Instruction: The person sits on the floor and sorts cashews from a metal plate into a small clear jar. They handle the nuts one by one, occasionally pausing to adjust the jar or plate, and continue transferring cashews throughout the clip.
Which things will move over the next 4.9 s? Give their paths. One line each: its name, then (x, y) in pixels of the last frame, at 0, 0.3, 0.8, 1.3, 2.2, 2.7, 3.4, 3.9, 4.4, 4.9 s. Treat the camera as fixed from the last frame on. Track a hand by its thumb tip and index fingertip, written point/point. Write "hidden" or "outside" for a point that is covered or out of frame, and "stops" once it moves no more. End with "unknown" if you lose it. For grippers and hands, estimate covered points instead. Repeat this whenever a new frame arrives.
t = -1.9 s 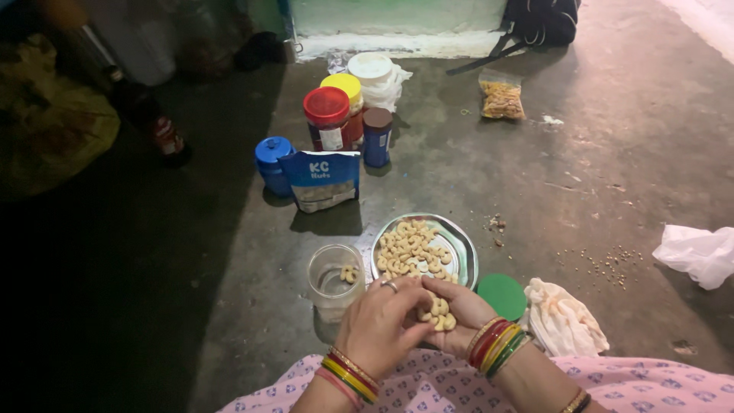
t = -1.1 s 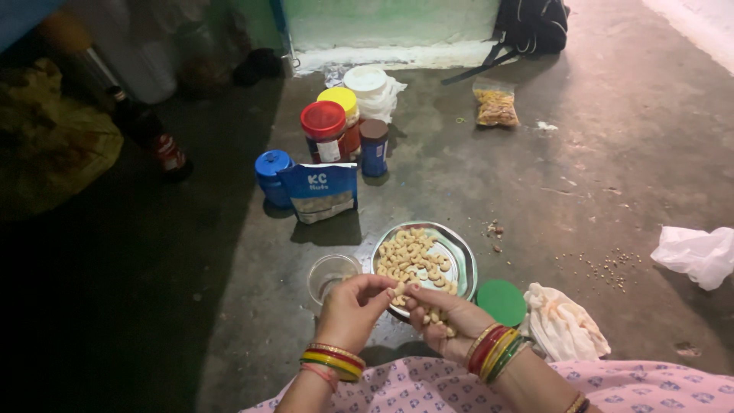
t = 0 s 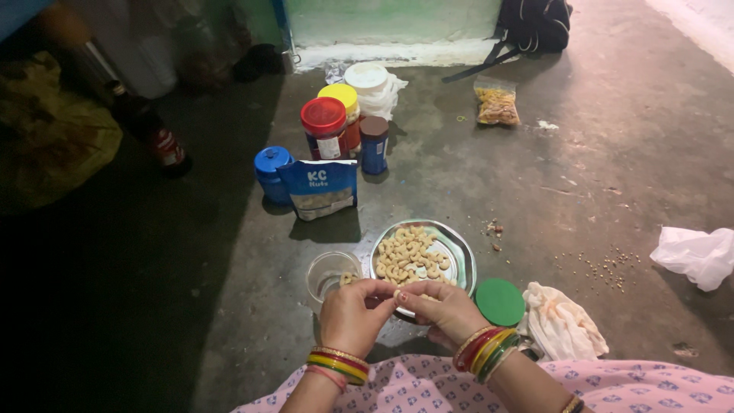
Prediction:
handful of cashews: hidden hidden hidden (433, 314) (432, 316) hidden hidden (432, 299) stops
cashew nut: (397, 295) (398, 296) (398, 294) (373, 268) (325, 291) stops
left hand: (399, 297)/(392, 291) (399, 299)/(393, 294) (400, 300)/(389, 293) (368, 272)/(371, 262) (406, 308)/(406, 286) (396, 297)/(394, 289) (398, 301)/(392, 298) (395, 294)/(398, 297) (394, 291)/(397, 299) (390, 291)/(396, 289)
right hand: (403, 296)/(399, 296) (403, 299)/(400, 298) (407, 294)/(400, 298) (417, 287)/(400, 284) (414, 287)/(402, 289) (410, 288)/(398, 288) (407, 296)/(393, 287) stops

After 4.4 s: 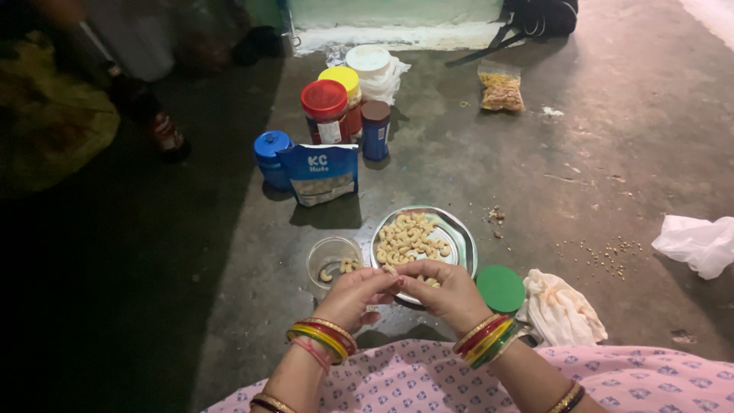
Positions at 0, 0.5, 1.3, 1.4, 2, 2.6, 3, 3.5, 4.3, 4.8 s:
handful of cashews: (431, 282) (429, 285) (423, 292) (423, 292) (445, 290) (428, 301) (431, 300) (434, 306) (436, 307) (430, 283)
cashew nut: (390, 270) (394, 274) (366, 261) (362, 259) (337, 247) hidden hidden hidden hidden hidden
left hand: (394, 276)/(396, 285) (390, 276)/(395, 275) (388, 283)/(396, 281) (389, 284)/(396, 283) (349, 248)/(342, 227) (413, 300)/(416, 277) (395, 282)/(394, 278) (394, 287)/(396, 272) (398, 280)/(392, 281) (399, 280)/(396, 279)
right hand: (403, 280)/(397, 273) (403, 285)/(399, 281) (401, 295)/(393, 290) (399, 294)/(392, 293) (439, 253)/(415, 257) (428, 262)/(404, 272) (421, 266)/(406, 268) (414, 282)/(397, 270) (411, 278)/(400, 275) (405, 283)/(403, 279)

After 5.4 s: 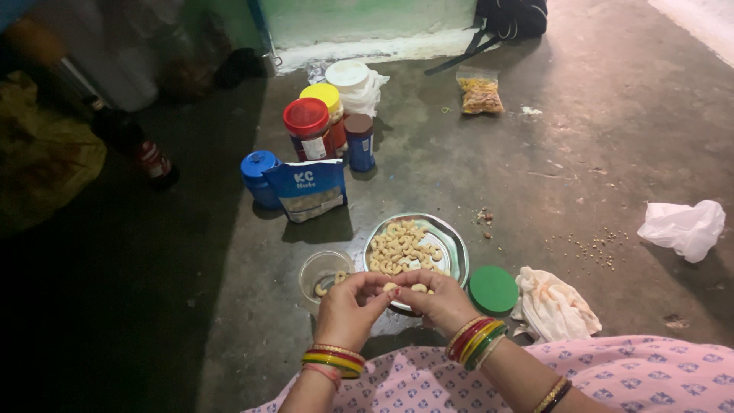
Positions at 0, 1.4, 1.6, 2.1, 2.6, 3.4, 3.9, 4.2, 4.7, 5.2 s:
handful of cashews: (421, 288) (422, 286) (422, 285) (423, 286) (428, 298) (415, 318) hidden hidden hidden hidden
cashew nut: (390, 287) (390, 281) (390, 279) (389, 281) (352, 261) hidden hidden hidden hidden hidden
left hand: (392, 292)/(386, 284) (389, 288)/(386, 280) (387, 284)/(386, 280) (382, 278)/(386, 276) (354, 266)/(354, 259) (397, 308)/(400, 299) (380, 288)/(378, 285) (389, 298)/(387, 288) stops
right hand: (396, 290)/(394, 286) (399, 286)/(395, 285) (399, 287)/(396, 282) (398, 285)/(393, 279) (426, 263)/(405, 271) (410, 269)/(387, 303) (397, 287)/(390, 289) (395, 287)/(396, 293) (398, 287)/(394, 288) (398, 287)/(393, 285)

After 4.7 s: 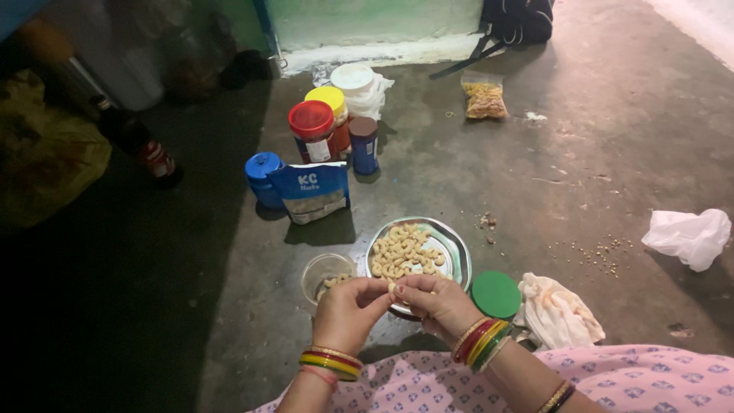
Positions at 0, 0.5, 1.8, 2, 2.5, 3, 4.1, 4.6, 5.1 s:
handful of cashews: hidden hidden (435, 305) (425, 313) (426, 325) (426, 326) (428, 311) (425, 319) (425, 324)
cashew nut: hidden hidden hidden hidden (400, 309) (390, 295) (362, 268) hidden hidden
left hand: (390, 298)/(388, 290) (391, 296)/(389, 286) (337, 262)/(336, 257) (376, 276)/(378, 270) (399, 318)/(403, 295) (382, 296)/(379, 292) (353, 271)/(354, 265) (406, 317)/(402, 305) (404, 320)/(401, 306)
right hand: (399, 289)/(395, 290) (399, 289)/(394, 287) (424, 273)/(408, 277) (421, 278)/(401, 287) (413, 277)/(391, 299) (399, 293)/(391, 296) (414, 280)/(398, 283) (413, 280)/(392, 289) (412, 282)/(390, 293)

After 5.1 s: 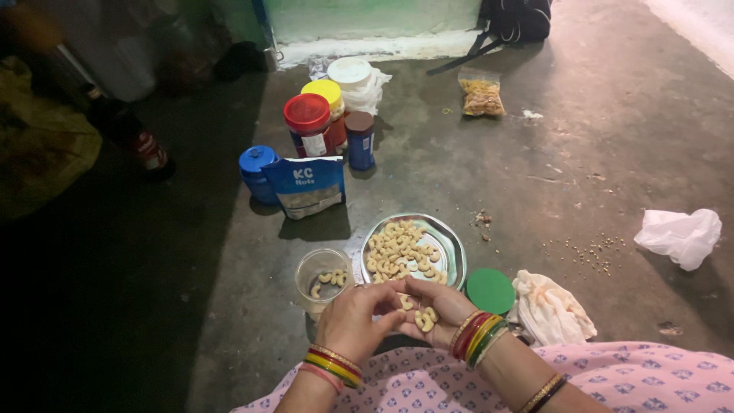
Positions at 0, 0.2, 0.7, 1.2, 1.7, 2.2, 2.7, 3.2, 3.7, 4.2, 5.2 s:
cashew nut: hidden (389, 287) (388, 286) (391, 285) (390, 287) (394, 287) (392, 285) (363, 260) hidden hidden hidden
left hand: (402, 312)/(398, 298) (387, 289)/(389, 279) (387, 290)/(385, 280) (388, 289)/(384, 280) (388, 288)/(385, 280) (389, 282)/(384, 277) (392, 287)/(389, 278) (360, 264)/(358, 251) (394, 285)/(392, 270) (400, 309)/(403, 299) (388, 292)/(384, 284)
right hand: (409, 276)/(388, 286) (407, 282)/(392, 288) (401, 285)/(393, 289) (400, 287)/(394, 292) (400, 284)/(395, 290) (398, 288)/(394, 289) (398, 287)/(394, 290) (406, 289)/(393, 284) (413, 275)/(388, 284) (409, 270)/(383, 294) (400, 285)/(397, 287)

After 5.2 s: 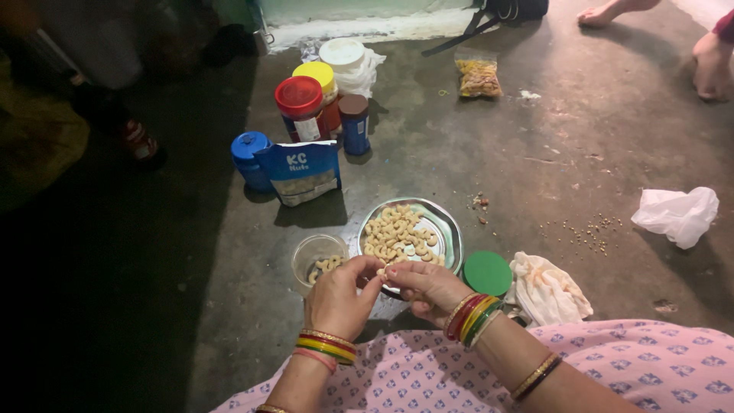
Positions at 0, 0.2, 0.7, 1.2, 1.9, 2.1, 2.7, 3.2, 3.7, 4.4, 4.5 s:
cashew nut: (382, 273) (382, 273) (380, 277) (380, 277) (362, 254) (325, 240) hidden hidden hidden hidden hidden
left hand: (381, 277)/(377, 269) (375, 277)/(376, 264) (376, 279)/(379, 269) (382, 281)/(377, 271) (356, 257)/(357, 248) (323, 243)/(321, 234) (314, 246)/(315, 238) (395, 289)/(403, 275) (386, 286)/(383, 277) stops
right hand: (394, 270)/(391, 272) (403, 262)/(392, 270) (389, 276)/(388, 274) (389, 280)/(389, 274) (409, 255)/(396, 262) (406, 269)/(392, 270) (410, 263)/(391, 264) (408, 253)/(384, 270) (398, 269)/(384, 272) stops

